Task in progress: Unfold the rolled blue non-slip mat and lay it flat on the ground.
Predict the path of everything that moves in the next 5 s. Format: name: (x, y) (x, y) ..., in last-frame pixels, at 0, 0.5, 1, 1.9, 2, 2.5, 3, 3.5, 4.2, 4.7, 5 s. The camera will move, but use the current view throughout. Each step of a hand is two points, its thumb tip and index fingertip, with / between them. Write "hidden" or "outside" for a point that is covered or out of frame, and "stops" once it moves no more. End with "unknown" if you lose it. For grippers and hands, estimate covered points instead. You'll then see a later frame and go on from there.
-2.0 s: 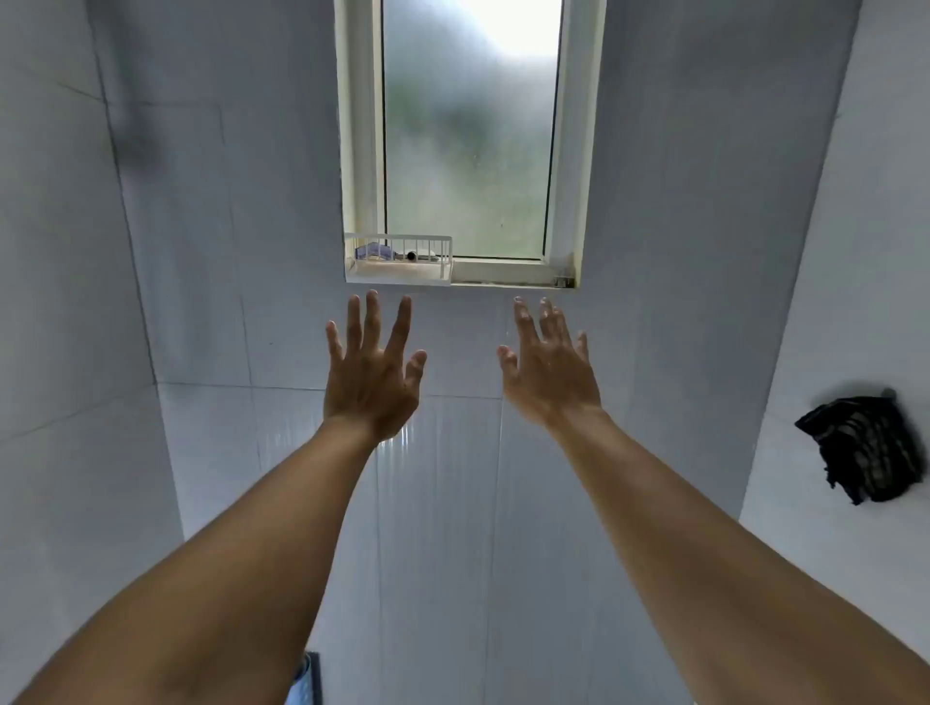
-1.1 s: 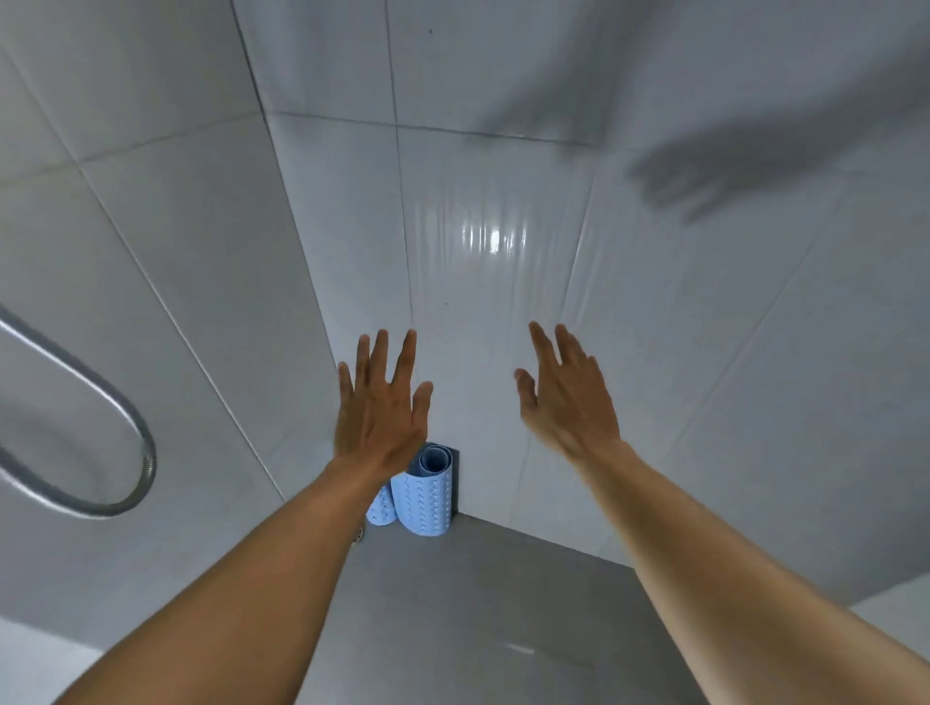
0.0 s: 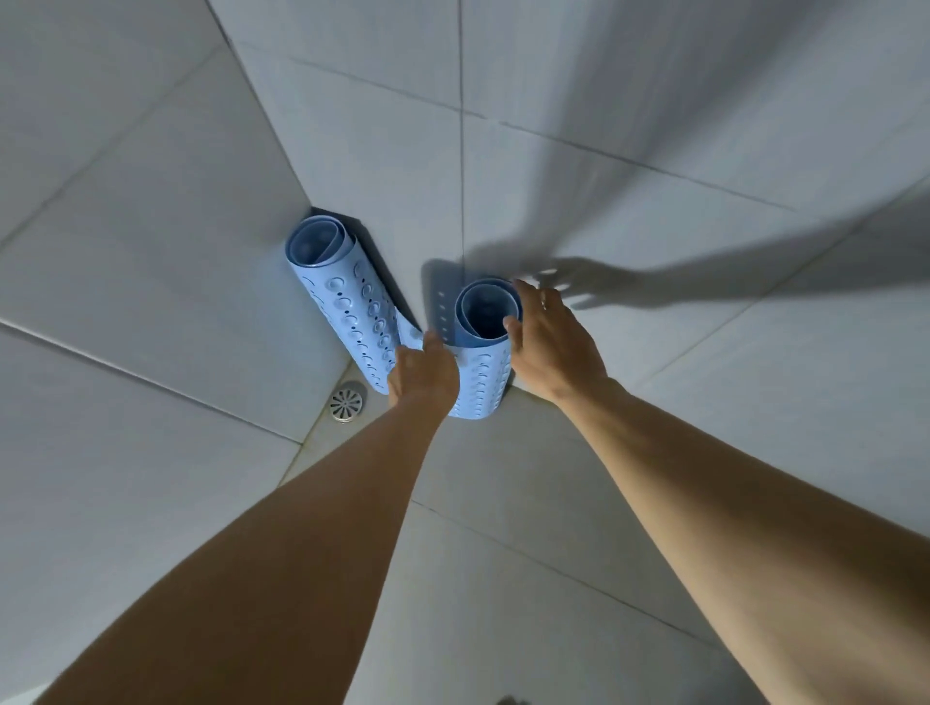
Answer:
blue non-slip mat: (481, 356) (490, 360) (515, 432) (583, 598) (595, 618) (605, 652) (597, 647) (579, 635) (586, 628) (595, 624) (607, 633)
left hand: (426, 332)/(410, 347) (474, 339)/(469, 311) (502, 394)/(499, 400) (567, 698)/(537, 578) outside/(567, 606) outside/(602, 678) (570, 654)/(566, 602) (555, 631)/(537, 588) (557, 620)/(545, 577) (575, 624)/(564, 578) (587, 637)/(568, 579)
right hand: (511, 315)/(519, 283) (524, 350)/(504, 321) (535, 386)/(526, 418) outside/(601, 636) outside/(613, 653) outside/(630, 647) (611, 680)/(617, 628) (571, 670)/(639, 631) (612, 660)/(658, 620) (616, 655)/(663, 633) (650, 669)/(691, 642)

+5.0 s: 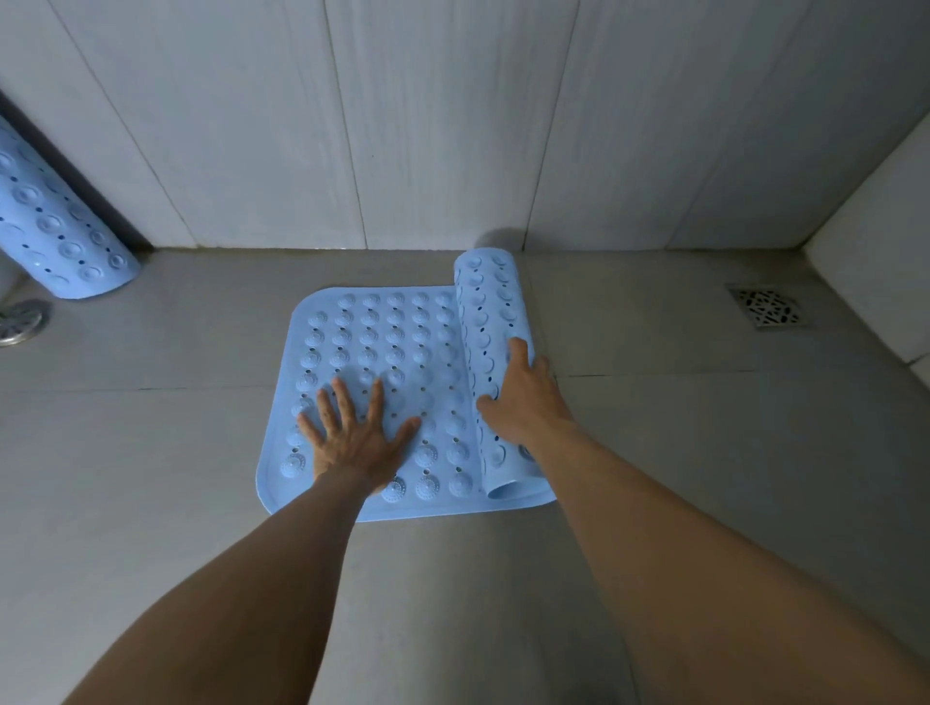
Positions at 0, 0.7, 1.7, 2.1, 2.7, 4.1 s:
blue non-slip mat: (429, 390) (447, 392) (486, 390) (493, 389) (522, 386) (516, 374)
left hand: (416, 416)/(376, 374) (415, 414)/(376, 377) (531, 407)/(513, 367) (593, 403)/(577, 366) (651, 407)/(611, 355) (389, 318)/(370, 288)
right hand: (485, 395)/(512, 344) (507, 397)/(545, 361) (598, 389)/(643, 355) (651, 401)/(672, 357) (711, 412)/(721, 392) (436, 316)/(448, 287)

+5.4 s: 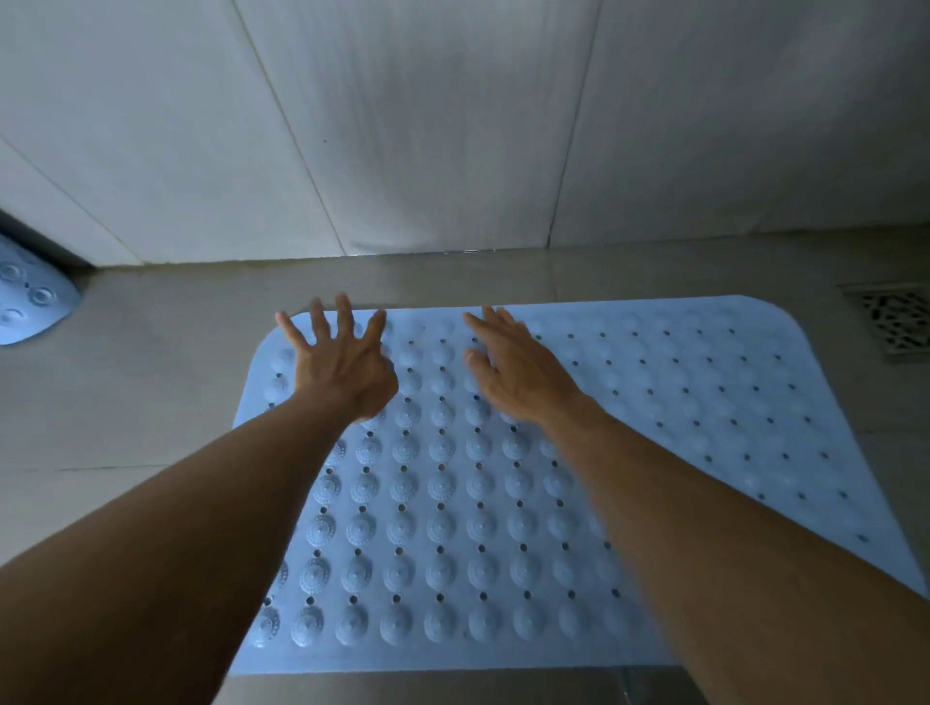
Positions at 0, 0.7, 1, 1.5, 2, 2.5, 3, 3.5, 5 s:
left hand: (390, 349)/(377, 303) (629, 361)/(606, 312) (623, 356)/(605, 309) (623, 358)/(603, 311) (585, 371)/(568, 318) (342, 528)/(320, 460) (333, 535)/(314, 467) (331, 522)/(321, 461) (657, 509)/(623, 440)
right hand: (472, 346)/(470, 311) (645, 348)/(661, 302) (664, 339)/(663, 300) (655, 345)/(668, 300) (617, 361)/(643, 313) (359, 544)/(402, 454) (377, 524)/(395, 459) (451, 521)/(441, 457) (703, 513)/(728, 434)

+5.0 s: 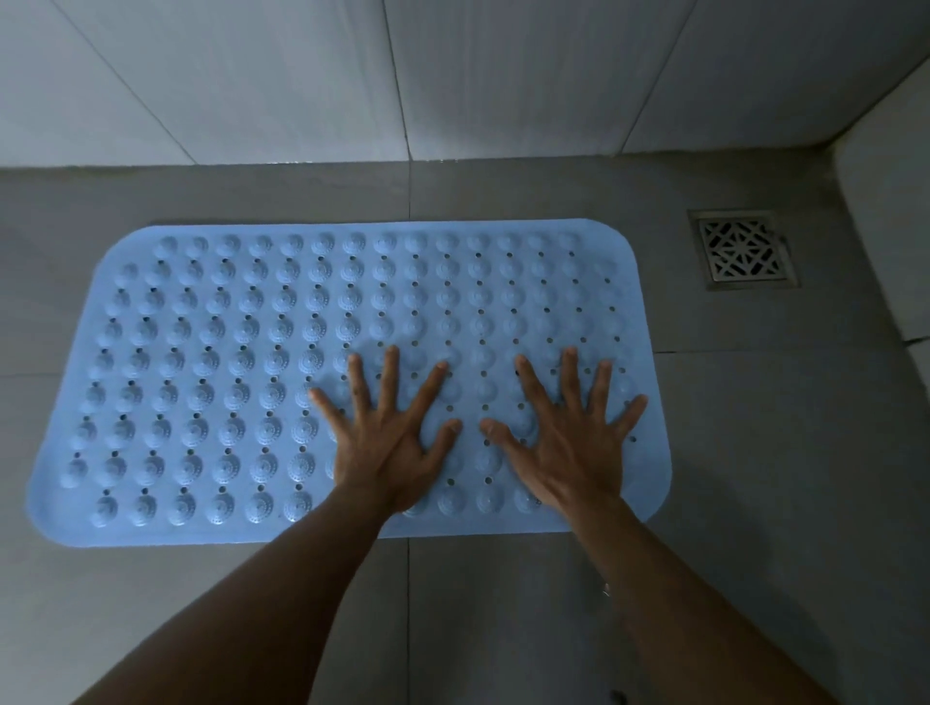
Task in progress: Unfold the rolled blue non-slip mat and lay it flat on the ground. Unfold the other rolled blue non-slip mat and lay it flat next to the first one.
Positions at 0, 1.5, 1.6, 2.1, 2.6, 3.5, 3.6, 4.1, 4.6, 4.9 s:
left hand: (456, 417)/(435, 356) outside outside outside outside outside outside outside outside outside
right hand: (488, 421)/(532, 353) outside outside outside outside outside outside outside outside outside

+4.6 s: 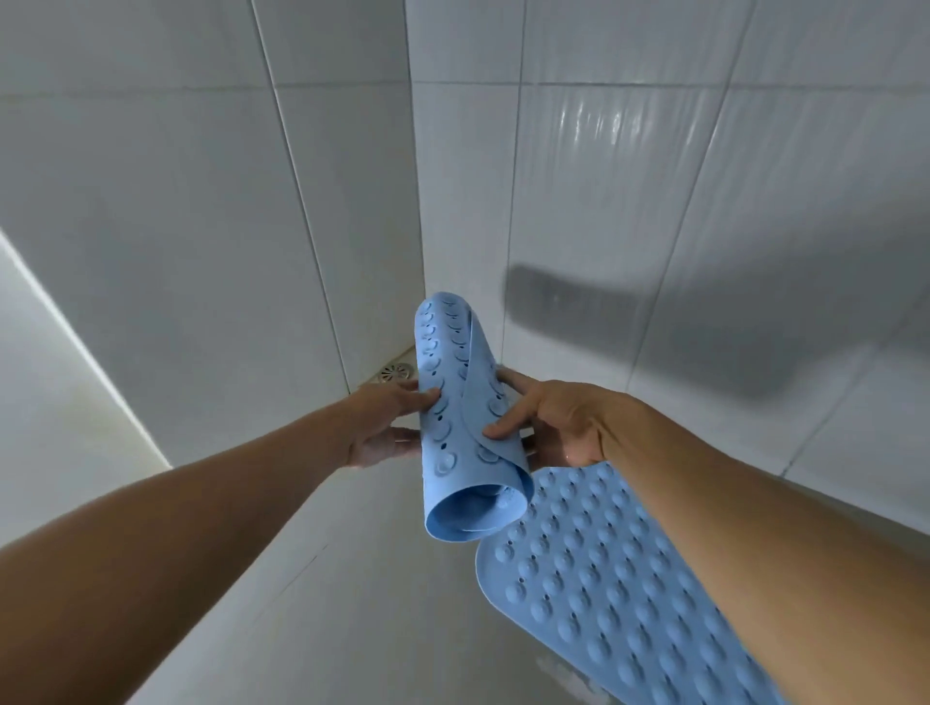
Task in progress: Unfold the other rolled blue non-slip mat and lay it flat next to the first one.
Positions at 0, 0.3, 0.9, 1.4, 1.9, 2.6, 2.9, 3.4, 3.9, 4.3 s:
blue non-slip mat: (464, 410) (503, 496) outside outside outside outside outside outside outside outside
left hand: (443, 398)/(452, 390) (443, 449)/(443, 430) (474, 696)/(496, 630) outside outside outside outside outside outside outside
right hand: (486, 444)/(464, 387) (489, 449)/(480, 432) outside outside outside outside outside outside outside outside

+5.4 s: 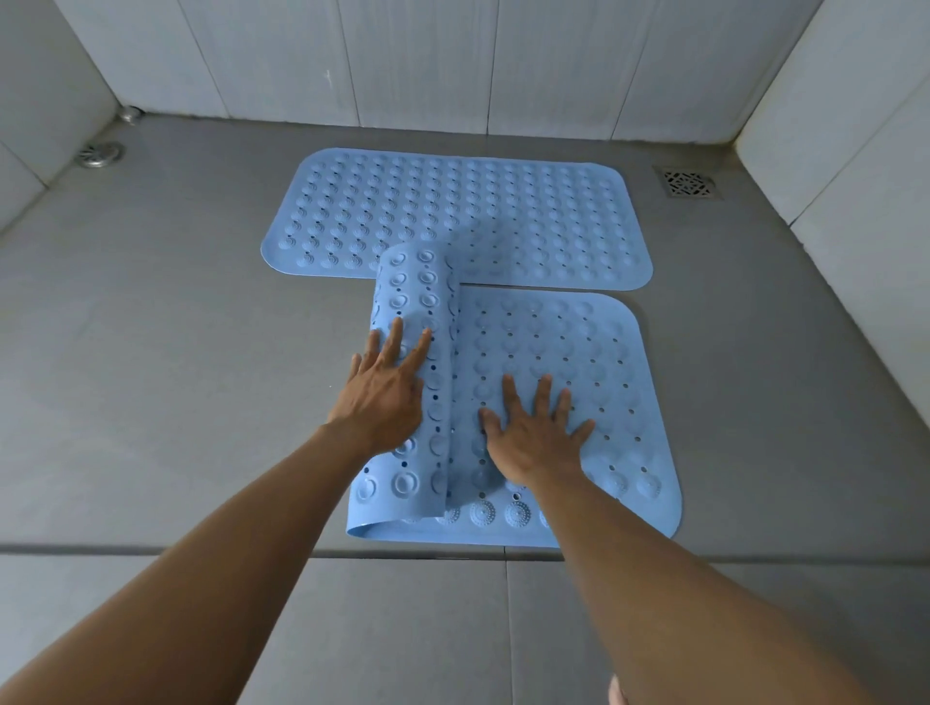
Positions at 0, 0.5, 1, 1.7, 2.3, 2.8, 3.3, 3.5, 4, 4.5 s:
blue non-slip mat: (491, 407) (488, 404) (478, 405) (478, 404) (471, 402) (466, 408) (462, 402) (458, 401) (453, 399) (473, 399)
left hand: (417, 376)/(424, 325) (412, 376)/(415, 329) (374, 385)/(388, 340) (350, 407)/(349, 338) (322, 409)/(323, 346) (299, 394)/(299, 348) (306, 392)/(300, 354) (308, 392)/(303, 354) (307, 392)/(300, 355) (327, 348)/(309, 325)
right hand: (488, 408)/(510, 371) (513, 416)/(537, 379) (463, 395)/(487, 363) (479, 402)/(513, 364) (486, 400)/(517, 362) (496, 403)/(528, 367) (495, 403)/(527, 365) (525, 396)/(575, 366) (521, 395)/(578, 361) (428, 353)/(461, 314)

